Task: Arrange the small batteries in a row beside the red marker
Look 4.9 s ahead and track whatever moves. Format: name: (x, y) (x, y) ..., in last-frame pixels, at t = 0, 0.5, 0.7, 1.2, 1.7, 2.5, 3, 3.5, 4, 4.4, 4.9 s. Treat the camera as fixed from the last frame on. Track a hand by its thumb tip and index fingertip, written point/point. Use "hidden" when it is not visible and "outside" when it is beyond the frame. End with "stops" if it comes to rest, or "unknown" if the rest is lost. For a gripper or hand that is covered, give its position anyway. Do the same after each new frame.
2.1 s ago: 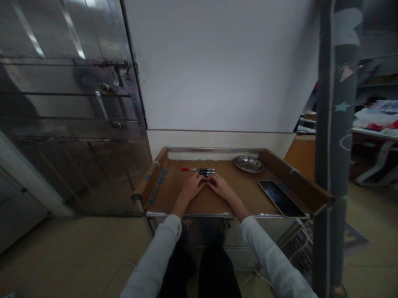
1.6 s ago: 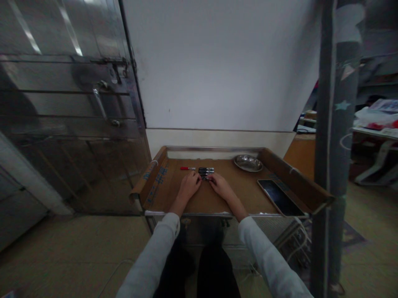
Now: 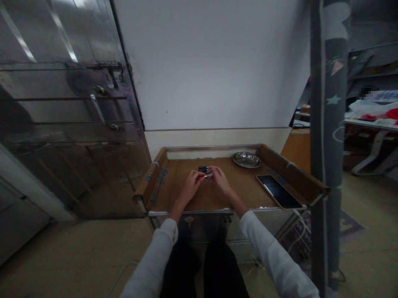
left hand: (203, 177)/(204, 175) (205, 168)/(204, 161) (198, 164)/(197, 161) (202, 181)/(202, 181) (198, 180)/(201, 179) (191, 176)/(189, 174) (186, 179)/(185, 178) (187, 179)/(185, 178) (199, 180)/(201, 178) (202, 183)/(201, 182) (206, 177)/(206, 176)
right hand: (212, 168)/(209, 168) (210, 171)/(207, 170) (210, 171)/(206, 169) (214, 175)/(214, 172) (210, 185)/(208, 180) (219, 177)/(218, 173) (220, 179)/(220, 179) (220, 178)/(220, 178) (217, 179)/(213, 177) (211, 182)/(212, 181) (212, 176)/(211, 176)

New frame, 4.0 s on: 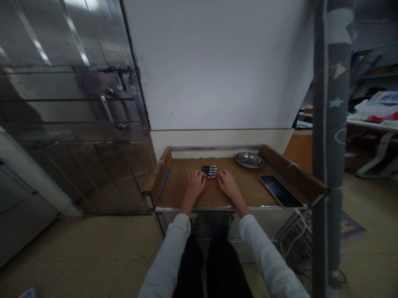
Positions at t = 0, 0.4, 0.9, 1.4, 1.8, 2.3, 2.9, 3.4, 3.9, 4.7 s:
red marker: (208, 177) (209, 178) (210, 176) (211, 174) (211, 175) (210, 177) (210, 174) (198, 173) (187, 172) (187, 172)
left hand: (203, 178)/(205, 177) (206, 181)/(205, 181) (209, 175)/(210, 175) (209, 176)/(210, 176) (211, 177)/(211, 174) (212, 181)/(210, 177) (211, 177)/(210, 175) (192, 172)/(194, 172) (206, 177)/(206, 178) (209, 179)/(209, 179)

